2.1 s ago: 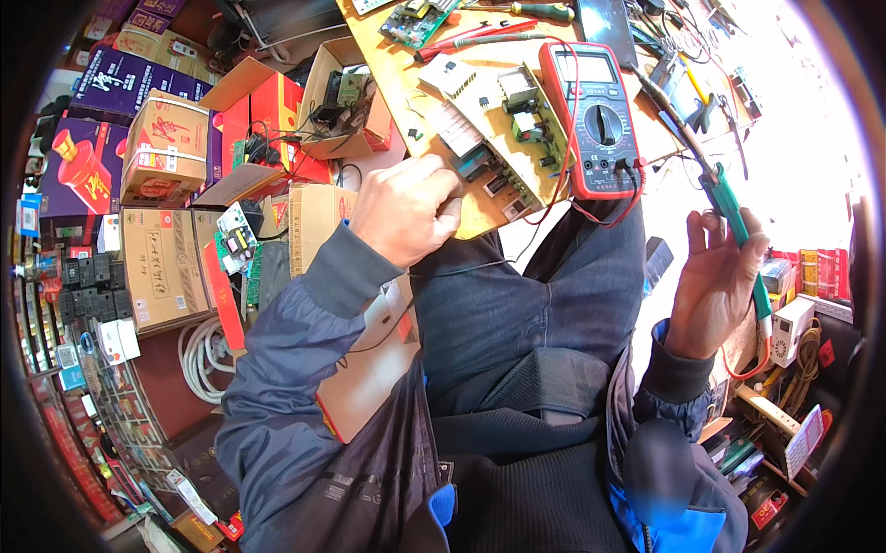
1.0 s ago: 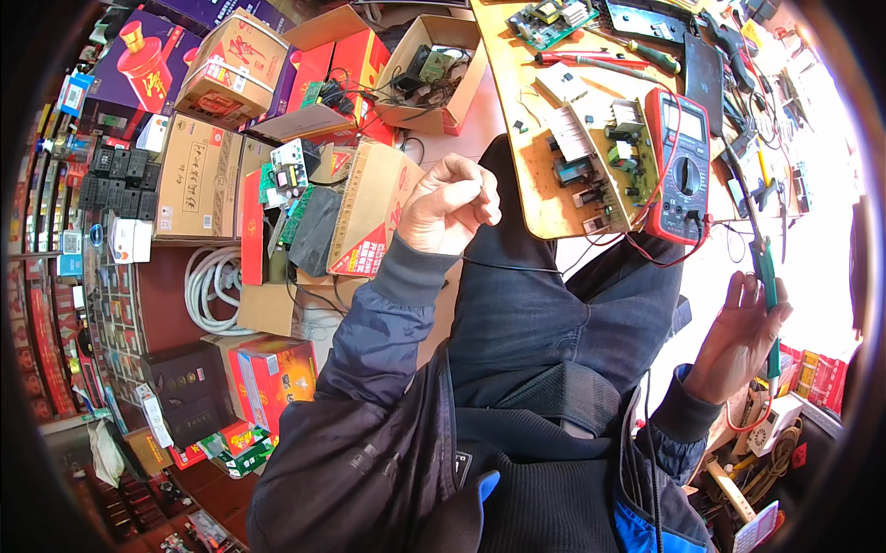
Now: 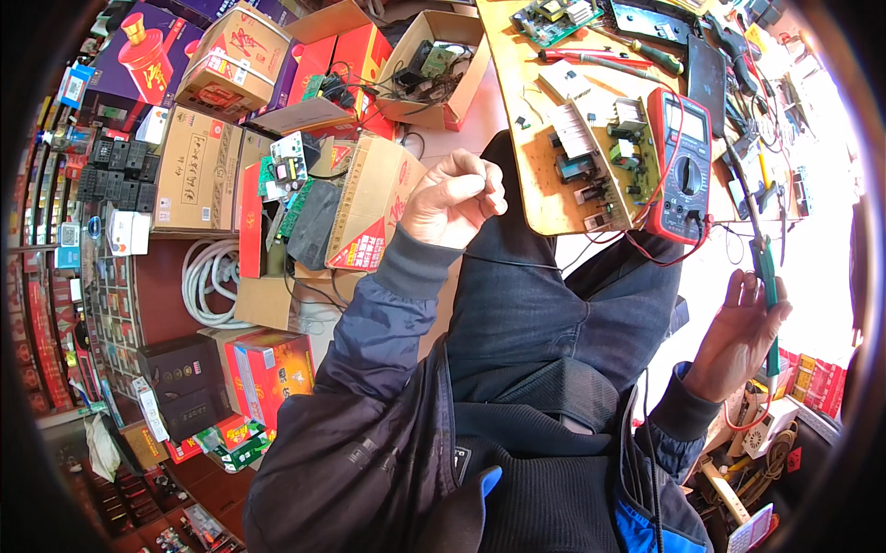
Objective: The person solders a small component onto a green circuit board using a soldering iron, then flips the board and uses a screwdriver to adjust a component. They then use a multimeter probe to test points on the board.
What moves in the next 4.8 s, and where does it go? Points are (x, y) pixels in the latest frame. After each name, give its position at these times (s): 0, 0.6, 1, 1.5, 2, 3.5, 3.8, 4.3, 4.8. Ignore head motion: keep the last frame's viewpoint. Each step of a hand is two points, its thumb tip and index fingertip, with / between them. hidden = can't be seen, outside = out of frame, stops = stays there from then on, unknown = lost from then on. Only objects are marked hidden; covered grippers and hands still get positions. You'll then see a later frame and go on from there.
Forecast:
green soldering iron: (761, 253) (760, 249) (759, 244) (767, 249) (763, 256) (773, 274) (775, 258) (810, 222) (833, 186)
green and white circuit board with heatsink: (588, 165) (588, 165) (588, 165) (588, 165) (588, 165) (471, 196) (406, 222) (320, 259) (316, 250)
left hand: (474, 182)/(474, 174) (527, 154)/(510, 134) (531, 157)/(520, 136) (486, 154)/(475, 133) (571, 190)/(542, 110) (434, 219)/(391, 129) (381, 249)/(339, 176) (317, 282)/(272, 237) (308, 273)/(270, 233)
right hand: (785, 318)/(773, 280) (784, 312)/(772, 273) (787, 313)/(775, 268) (792, 316)/(780, 273) (788, 324)/(776, 280) (790, 335)/(783, 295) (794, 319)/(787, 285) (831, 264)/(808, 222) (840, 225)/(833, 205)

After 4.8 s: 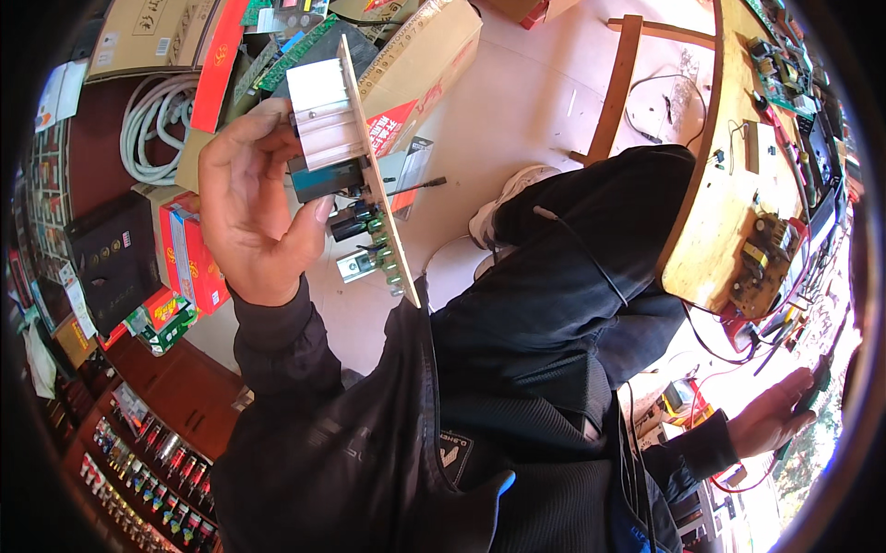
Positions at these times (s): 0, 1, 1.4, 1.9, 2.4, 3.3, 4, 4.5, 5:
green soldering iron: (820, 380) (752, 424) (729, 415) (715, 411) (716, 406) (721, 400) (721, 403) stops
green and white circuit board with heatsink: (353, 174) (673, 209) (706, 284) (709, 285) (715, 286) (707, 285) (706, 299) (714, 301) (716, 283)
left hand: (318, 198)/(259, 111) (602, 185)/(646, 59) (654, 260)/(721, 218) (675, 258)/(720, 225) (685, 261)/(728, 233) (693, 267)/(733, 241) (700, 272)/(744, 249) (709, 278)/(742, 235) (725, 254)/(734, 209)
right hand: (805, 409)/(811, 385) (735, 458)/(746, 439) (715, 444)/(722, 429) (702, 441)/(712, 427) (704, 432)/(711, 421) (709, 427)/(715, 411) (710, 430)/(715, 414) (712, 433)/(716, 420) (708, 433)/(713, 424)

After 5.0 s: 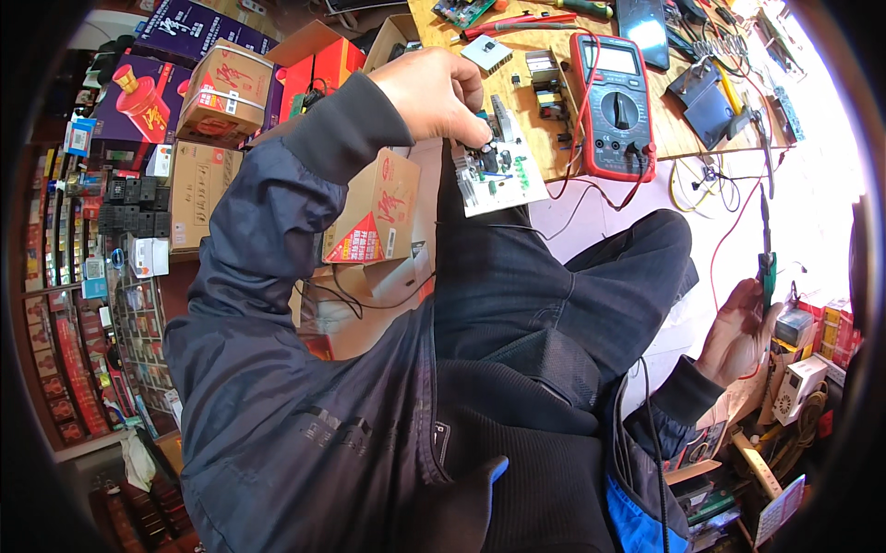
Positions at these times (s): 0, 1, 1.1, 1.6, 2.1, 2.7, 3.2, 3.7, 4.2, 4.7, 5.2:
green soldering iron: (767, 270) (762, 274) (760, 271) (730, 243) (710, 236) (658, 224) (685, 217) (662, 210) (611, 228) (597, 213) (589, 208)
green and white circuit board with heatsink: (496, 156) (492, 134) (495, 139) (506, 147) (490, 154) stops
short piece of solder wire: (452, 75) (452, 75) (452, 75) (452, 75) (452, 75) (452, 75) (454, 81) (433, 41) (497, 88) (508, 103) (508, 107)
left hand: (478, 137)/(465, 112) (469, 138)/(466, 110) (475, 145)/(466, 113) (487, 164)/(479, 131) (464, 174)/(462, 135) (462, 173)/(457, 131) (442, 85)/(439, 82) (426, 48)/(426, 45) (456, 83)/(448, 66) (472, 109)/(469, 93) (471, 109)/(470, 100)
right hand: (779, 309)/(772, 293) (776, 319)/(770, 295) (777, 317)/(771, 285) (763, 279)/(750, 238) (748, 267)/(734, 227) (688, 272)/(708, 232) (712, 260)/(728, 226) (687, 263)/(719, 228) (614, 273)/(662, 250) (599, 262)/(641, 236) (601, 256)/(632, 236)

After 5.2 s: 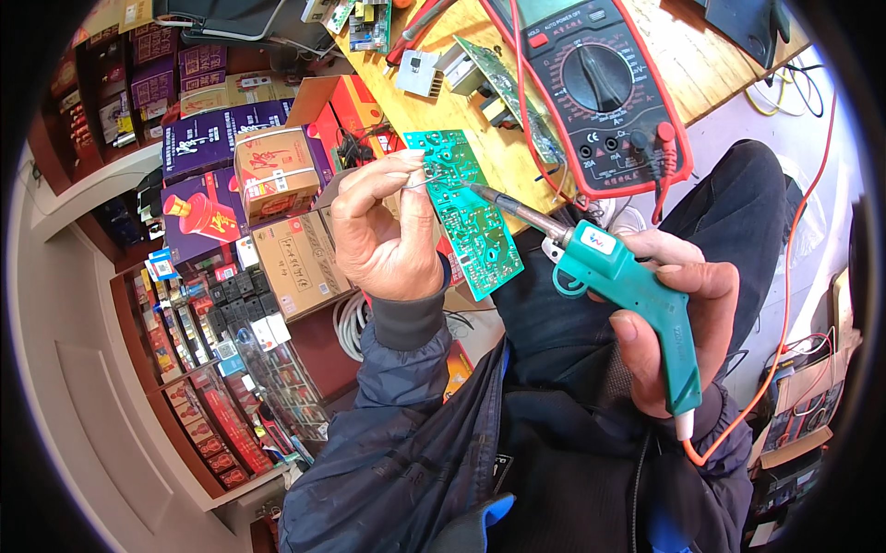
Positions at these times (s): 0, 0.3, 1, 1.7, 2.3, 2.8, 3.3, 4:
green soldering iron: (595, 256) (596, 258) (592, 258) (586, 257) (586, 257) (590, 256) (597, 263) (657, 276)
short piece of solder wire: (425, 181) (426, 181) (425, 180) (426, 181) (427, 182) (427, 183) (414, 183) (342, 163)
right hand: (612, 330)/(668, 276) (618, 322)/(667, 275) (620, 305)/(655, 275) (613, 305)/(650, 272) (615, 300)/(650, 274) (621, 303)/(656, 273) (628, 312)/(662, 279) (688, 352)/(725, 303)

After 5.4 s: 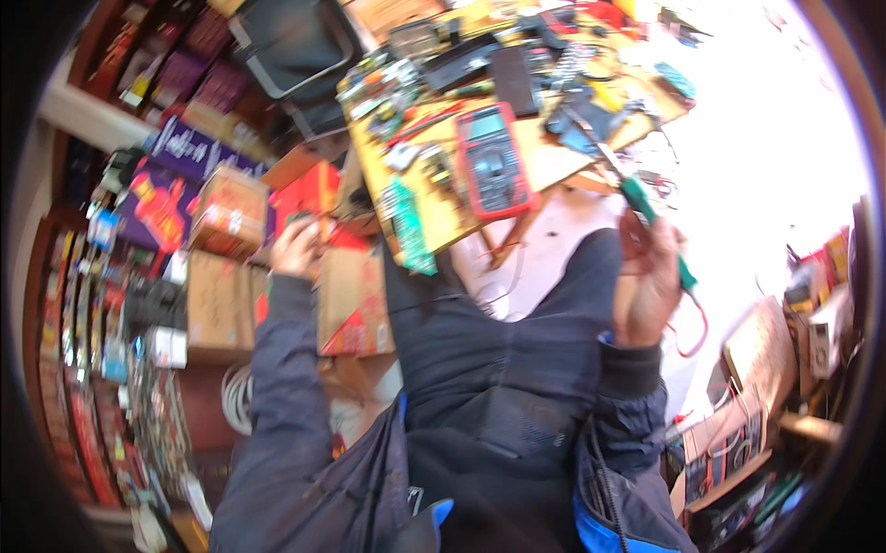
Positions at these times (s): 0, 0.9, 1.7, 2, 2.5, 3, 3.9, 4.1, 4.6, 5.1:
green soldering iron: (637, 196) (616, 35) (596, 45) stops
green and white circuit board with heatsink: (407, 225) (407, 225) (407, 225) (407, 225) (408, 229) (421, 225) (372, 293) (360, 300) (376, 306) (361, 306)
left hand: (310, 228)/(313, 220) (322, 259)/(323, 254) (333, 256)/(338, 250) (368, 250)/(358, 223) (399, 232)/(385, 200) (380, 241)/(383, 223) (329, 310)/(393, 252) (325, 323)/(393, 265) (344, 331)/(407, 283) (318, 313)/(393, 278)
right hand: (665, 232)/(663, 224) (629, 25)/(641, 21) (644, 67)/(661, 63) (561, 197)/(563, 204) (423, 264)/(445, 256) (456, 245)/(467, 251) (443, 307)/(447, 310) (438, 318)/(447, 299) (423, 328)/(399, 282) (424, 327)/(400, 278)

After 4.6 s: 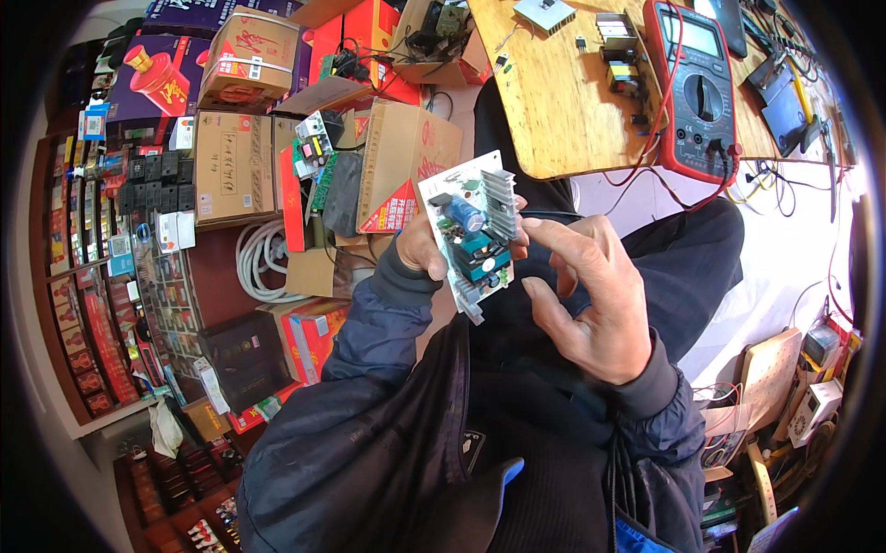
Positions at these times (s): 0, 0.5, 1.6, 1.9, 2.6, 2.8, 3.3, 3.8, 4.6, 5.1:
green and white circuit board with heatsink: (473, 232) (449, 227) (435, 216) (486, 169) (436, 166) (436, 165) (438, 166) (458, 181) (486, 196) (487, 200)
green and yellow handled screwdriver: outside outside outside outside outside outside (797, 70) (670, 154) (635, 161) (622, 161)
left hand: (427, 275)/(516, 194) (380, 234)/(501, 187) (346, 206)/(488, 175) (387, 154)/(524, 129) (374, 142)/(487, 127) (372, 136)/(470, 112) (385, 132)/(465, 113) (413, 147)/(518, 158) (443, 133)/(540, 170) (440, 134)/(544, 176)
right hand: (542, 287)/(535, 225) (544, 287)/(539, 218) (607, 270)/(628, 206) (725, 196)/(745, 143) outside outside unknown

